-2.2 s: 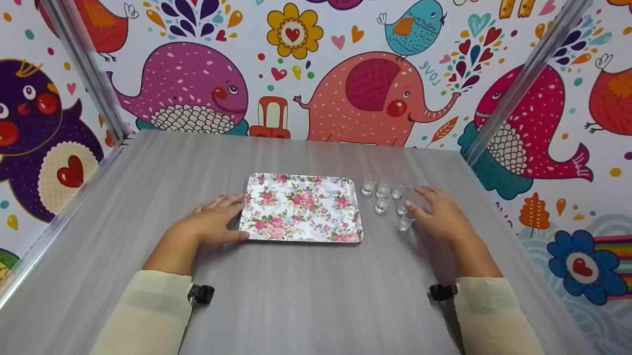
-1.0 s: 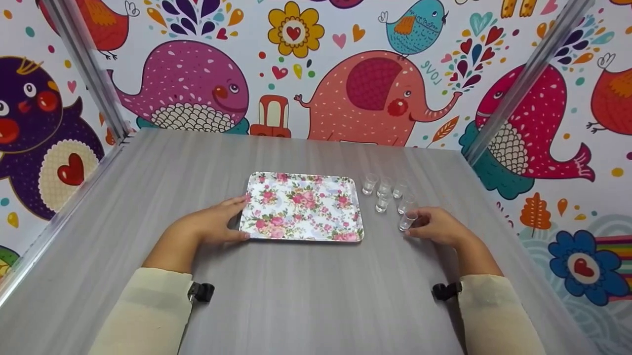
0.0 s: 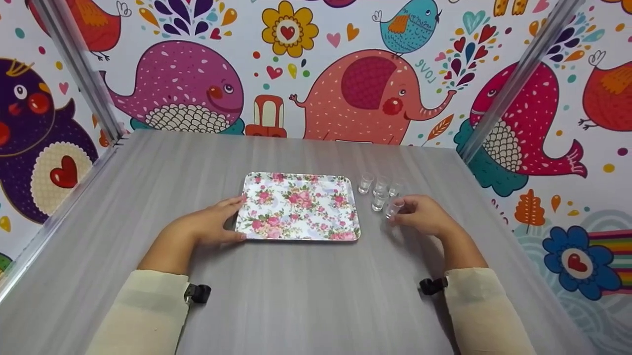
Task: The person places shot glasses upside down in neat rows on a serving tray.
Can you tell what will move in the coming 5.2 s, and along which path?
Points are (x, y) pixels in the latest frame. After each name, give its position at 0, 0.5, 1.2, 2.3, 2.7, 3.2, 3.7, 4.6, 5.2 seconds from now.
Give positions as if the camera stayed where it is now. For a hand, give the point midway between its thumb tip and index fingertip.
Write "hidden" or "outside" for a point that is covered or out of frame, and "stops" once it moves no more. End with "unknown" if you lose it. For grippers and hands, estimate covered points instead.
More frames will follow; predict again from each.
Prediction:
clear shot glass: (393, 210) (364, 199) (311, 193) (269, 206) (266, 213) stops
right hand: (388, 219) (360, 208) (311, 206) (265, 210) (263, 220) (281, 199) (322, 186) (387, 184) (400, 188)

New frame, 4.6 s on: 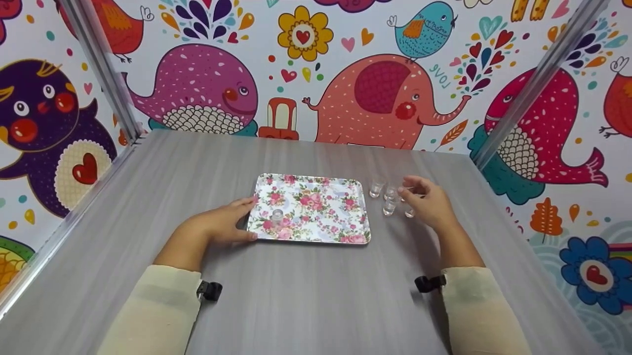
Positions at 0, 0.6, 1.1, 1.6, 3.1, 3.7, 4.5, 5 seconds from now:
clear shot glass: (410, 211) (410, 211) (412, 208) (413, 208) (368, 184) (324, 183) (300, 193) (294, 209)
right hand: (399, 189) (411, 193) (409, 211) (409, 215) (361, 193) (316, 194) (300, 198) (291, 213)

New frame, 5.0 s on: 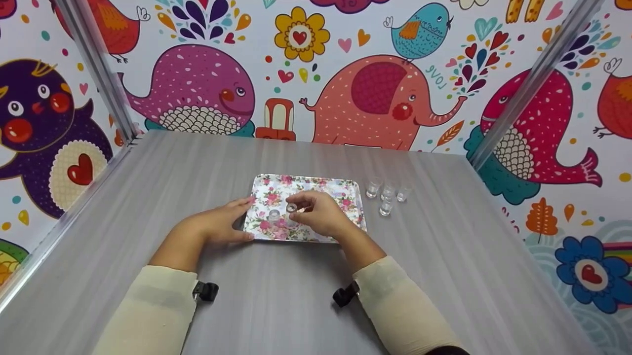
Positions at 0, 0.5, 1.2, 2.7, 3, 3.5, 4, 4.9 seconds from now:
clear shot glass: (403, 194) (403, 194) (403, 194) (403, 194) (403, 193) (403, 191) (410, 183) (366, 175)
right hand: (287, 213) (286, 220) (328, 193) (405, 187) (402, 198) (403, 197) (406, 186) (360, 178)

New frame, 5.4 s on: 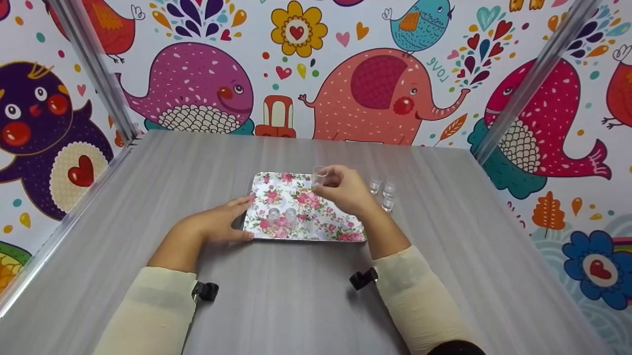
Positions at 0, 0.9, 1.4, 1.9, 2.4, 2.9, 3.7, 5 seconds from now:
clear shot glass: (320, 177) (313, 184) (311, 206) (308, 215) stops
right hand: (314, 187) (312, 190) (305, 213) (303, 219) (341, 197) (383, 191) (388, 205) (381, 207)

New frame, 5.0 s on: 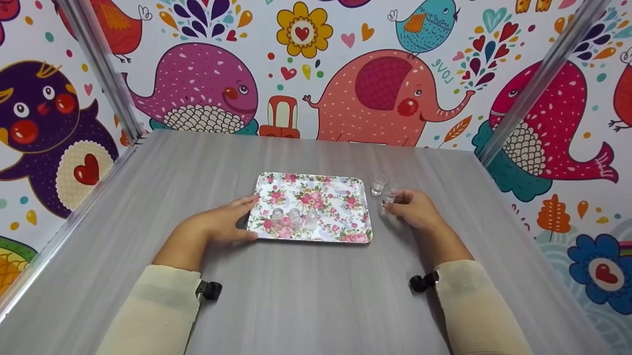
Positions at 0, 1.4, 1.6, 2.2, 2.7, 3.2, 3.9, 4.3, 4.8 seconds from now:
clear shot glass: (388, 200) (336, 189) (335, 187) (339, 193) (332, 208) (330, 215) stops
right hand: (385, 208) (332, 203) (333, 200) (332, 199) (327, 214) (328, 214) (394, 173) (396, 185) (391, 196)

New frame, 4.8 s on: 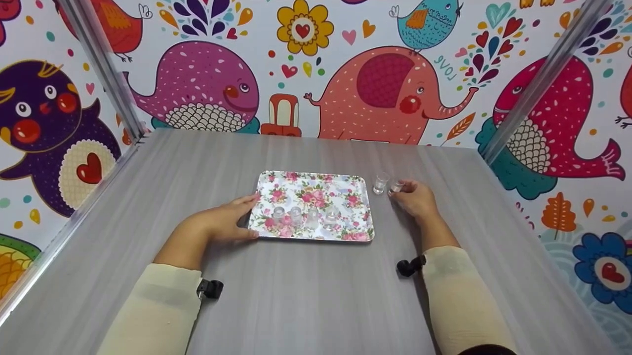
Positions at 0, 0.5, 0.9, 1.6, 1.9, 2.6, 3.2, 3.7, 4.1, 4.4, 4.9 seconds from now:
clear shot glass: (395, 186) (397, 184) (402, 173) (384, 165) (368, 175) (355, 186) (352, 207) (350, 214) stops
right hand: (393, 194) (395, 191) (398, 179) (378, 174) (363, 186) (350, 192) (346, 216) (344, 216) (360, 189) (382, 175) (384, 184)

